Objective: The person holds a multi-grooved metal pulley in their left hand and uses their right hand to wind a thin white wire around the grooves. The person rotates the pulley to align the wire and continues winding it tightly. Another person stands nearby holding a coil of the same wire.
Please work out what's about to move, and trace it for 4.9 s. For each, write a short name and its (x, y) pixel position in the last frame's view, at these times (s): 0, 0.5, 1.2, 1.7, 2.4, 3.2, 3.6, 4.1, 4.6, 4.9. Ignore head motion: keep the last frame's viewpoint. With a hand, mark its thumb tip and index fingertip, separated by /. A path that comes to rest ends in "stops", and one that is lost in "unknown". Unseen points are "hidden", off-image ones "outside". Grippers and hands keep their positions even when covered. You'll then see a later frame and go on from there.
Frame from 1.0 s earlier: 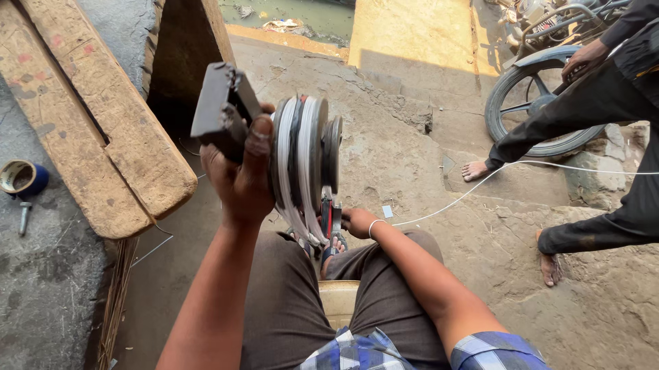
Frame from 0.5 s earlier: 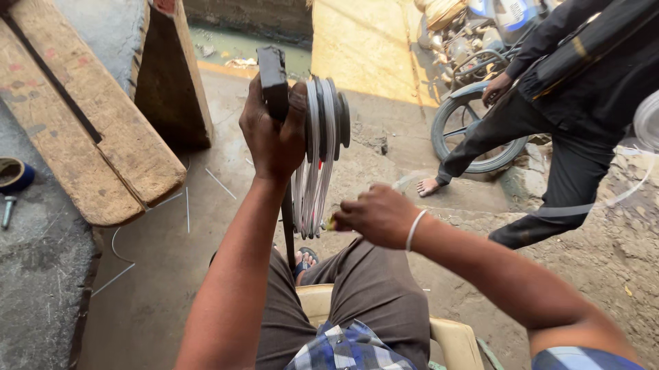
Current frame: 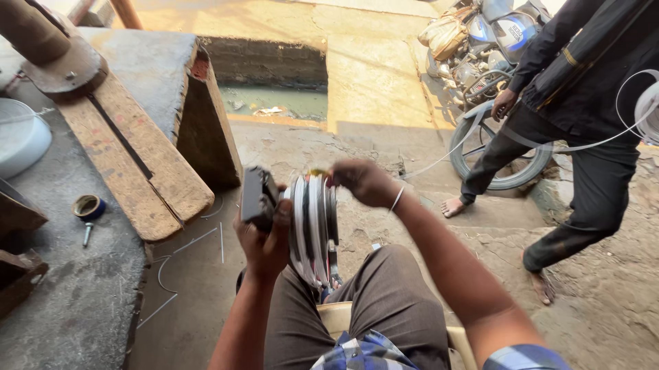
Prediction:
grooved metal pulley with bracket and windings: (309, 218) (287, 227) (285, 233) (259, 264) (241, 257) (269, 259) (274, 264) stops
thin white wire: (448, 154) (412, 219) (422, 247) (406, 228) (408, 218) (415, 207) stops
red and yellow rag: (323, 176) (305, 221) (323, 239) (346, 295) (342, 262) (353, 265) (356, 262) (355, 261) (357, 257) (354, 262)
left hand: (285, 204)/(281, 191) (235, 219)/(225, 197) (328, 212)/(324, 200) (273, 222)/(276, 216) (263, 207)/(276, 209) (275, 207)/(284, 208) (278, 207)/(285, 206) stops
right hand: (331, 180)/(327, 183) (309, 230)/(304, 232) (324, 240)/(316, 240) (354, 284)/(339, 270) (360, 268)/(342, 249) (359, 271)/(350, 256) (361, 266)/(355, 258) (360, 261)/(354, 259) (365, 254)/(357, 246) (368, 265)/(362, 266)

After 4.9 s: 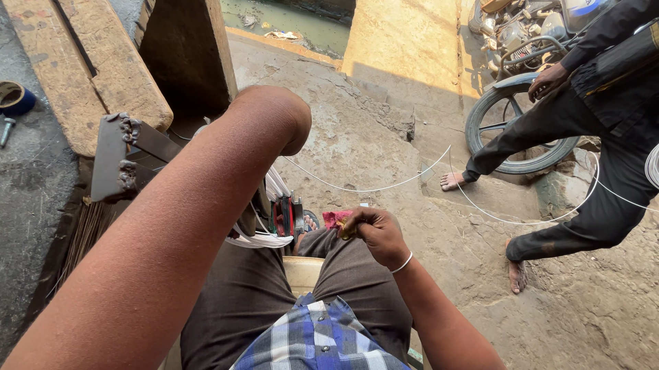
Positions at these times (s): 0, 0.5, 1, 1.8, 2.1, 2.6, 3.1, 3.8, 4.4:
grooved metal pulley with bracket and windings: (251, 209) (252, 208) (251, 207) (243, 188) (247, 179) (251, 181) (252, 187) (258, 184) (258, 184)
thin white wire: (420, 174) (420, 174) (419, 173) (417, 177) (417, 176) (418, 185) (421, 196) (422, 195) (422, 190)
red and yellow rag: (339, 220) (337, 222) (338, 220) (343, 206) (330, 192) (305, 168) (297, 181) (299, 171) (310, 158)
left hand: (266, 139)/(274, 139) (267, 139)/(274, 138) (267, 138)/(273, 137) (287, 143)/(288, 136) (292, 148)/(292, 138) (297, 154)/(294, 144) (295, 154)/(292, 143) (286, 153)/(291, 141) (296, 163)/(291, 141)
right hand: (354, 226)/(347, 226) (342, 227)/(351, 219) (347, 216)/(339, 205) (346, 209)/(341, 199) (303, 142)/(305, 134) (313, 150)/(298, 149) (299, 164)/(288, 167) (297, 180)/(284, 167) (304, 166)/(296, 156)

